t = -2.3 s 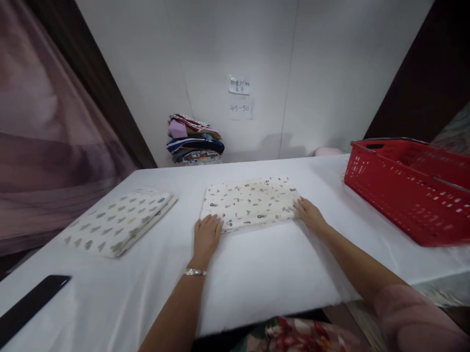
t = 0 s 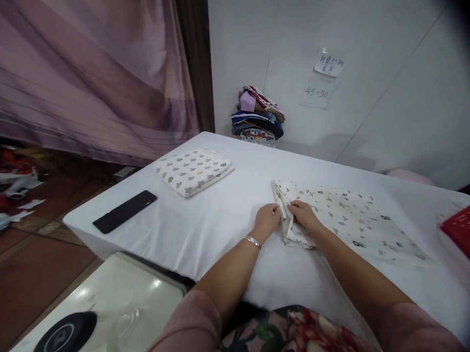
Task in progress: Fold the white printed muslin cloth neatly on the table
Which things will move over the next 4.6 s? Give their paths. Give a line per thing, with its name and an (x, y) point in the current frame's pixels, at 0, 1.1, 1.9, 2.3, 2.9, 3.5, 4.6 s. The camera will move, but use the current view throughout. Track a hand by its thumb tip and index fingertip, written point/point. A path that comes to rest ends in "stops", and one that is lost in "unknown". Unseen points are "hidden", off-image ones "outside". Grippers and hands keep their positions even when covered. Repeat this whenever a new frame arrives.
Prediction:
white printed muslin cloth: (340, 219) (338, 219) (339, 219) (338, 220) (336, 217) (354, 228) (354, 227)
left hand: (279, 211)/(282, 209) (279, 192)/(278, 190) (274, 184)/(274, 185) (273, 183)/(274, 186) (280, 204)/(279, 208) (283, 232)/(285, 235) (284, 238)/(286, 243)
right hand: (287, 207)/(288, 210) (339, 204)/(339, 201) (343, 206)/(342, 204) (342, 206)/(343, 204) (344, 206)/(342, 203) (293, 243)/(289, 235) (297, 242)/(290, 239)

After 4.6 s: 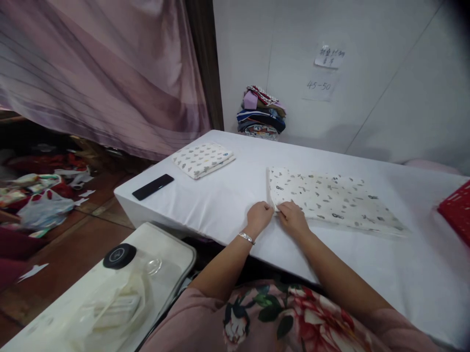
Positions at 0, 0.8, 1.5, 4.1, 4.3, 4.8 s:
left hand: (270, 209)/(271, 213) (278, 211)/(271, 211) (275, 209)/(270, 203) (270, 214)/(268, 205) stops
right hand: (280, 212)/(275, 211) (284, 205)/(286, 211) (279, 208)/(279, 211) (396, 229)/(402, 228) (343, 204)/(343, 198) (276, 189)/(276, 183)

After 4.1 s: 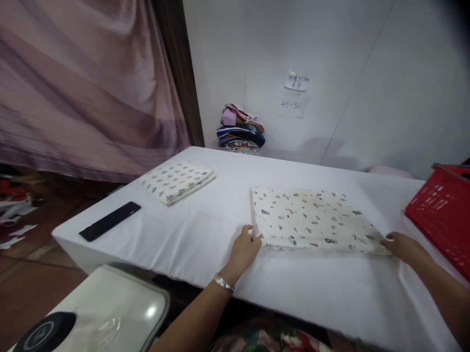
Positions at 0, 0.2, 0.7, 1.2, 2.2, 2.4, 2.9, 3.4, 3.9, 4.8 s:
white printed muslin cloth: (308, 220) (310, 218) (311, 218) (310, 218) (297, 220) (291, 221) (285, 222) (284, 226) (283, 222) (302, 222)
left hand: (256, 240)/(254, 228) (256, 240)/(254, 229) (257, 243)/(254, 232) (257, 245)/(256, 234) (231, 227)/(228, 223) stops
right hand: (378, 239)/(383, 238) (328, 219)/(326, 212) (261, 208)/(261, 201) (258, 198)/(259, 192) (263, 193)/(266, 187) (267, 192)/(270, 186) (286, 196)/(291, 190) (309, 197)/(316, 193) (325, 202)/(333, 199) (297, 236)/(292, 223)

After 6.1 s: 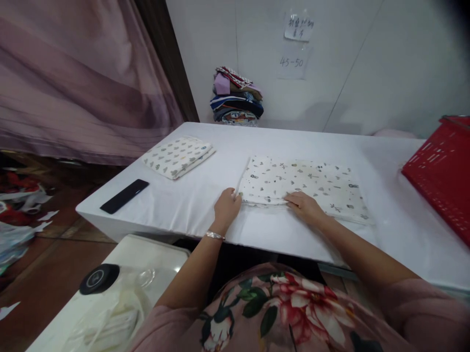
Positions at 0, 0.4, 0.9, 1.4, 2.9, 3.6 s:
white printed muslin cloth: (302, 186) (299, 185) (300, 185) (299, 185) (290, 183) (288, 182)
left hand: (239, 195)/(235, 190) (279, 209)/(278, 211) (281, 206)/(279, 208) (285, 207)/(285, 207) (281, 206)/(284, 204) (280, 207)/(284, 204)
right hand: (289, 202)/(282, 200) (288, 202)/(281, 200) (288, 201)/(282, 199) (289, 199)/(282, 198) (360, 205)/(356, 203) (363, 209)/(363, 213)

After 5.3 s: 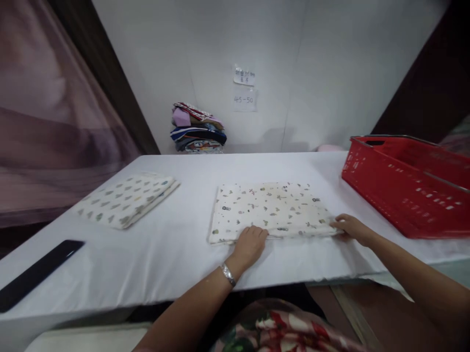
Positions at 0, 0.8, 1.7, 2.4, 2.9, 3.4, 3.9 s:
white printed muslin cloth: (269, 208) (270, 212) (269, 211) (267, 214) (267, 207) (274, 209) (279, 212)
left hand: (260, 240)/(265, 237) (249, 214)/(245, 204) (255, 191)/(251, 184) (255, 191)/(251, 183) (256, 197)/(253, 189) (253, 224)/(251, 214) (235, 225)/(234, 218)

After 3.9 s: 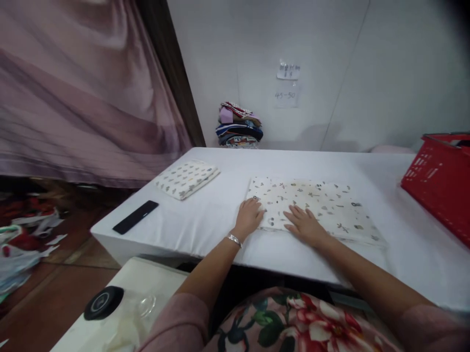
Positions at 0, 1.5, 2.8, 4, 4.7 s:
white printed muslin cloth: (308, 208) (305, 206) (298, 207) (312, 184) (304, 72)
left hand: (263, 212)/(263, 206) (250, 200)/(253, 205) (250, 201)/(247, 201) (253, 179)/(250, 177) (260, 57)/(254, 56)
right hand: (287, 223)/(286, 211) (273, 205)/(275, 197) (251, 228)/(251, 206) (334, 164)/(332, 156) (363, 64)/(346, 72)

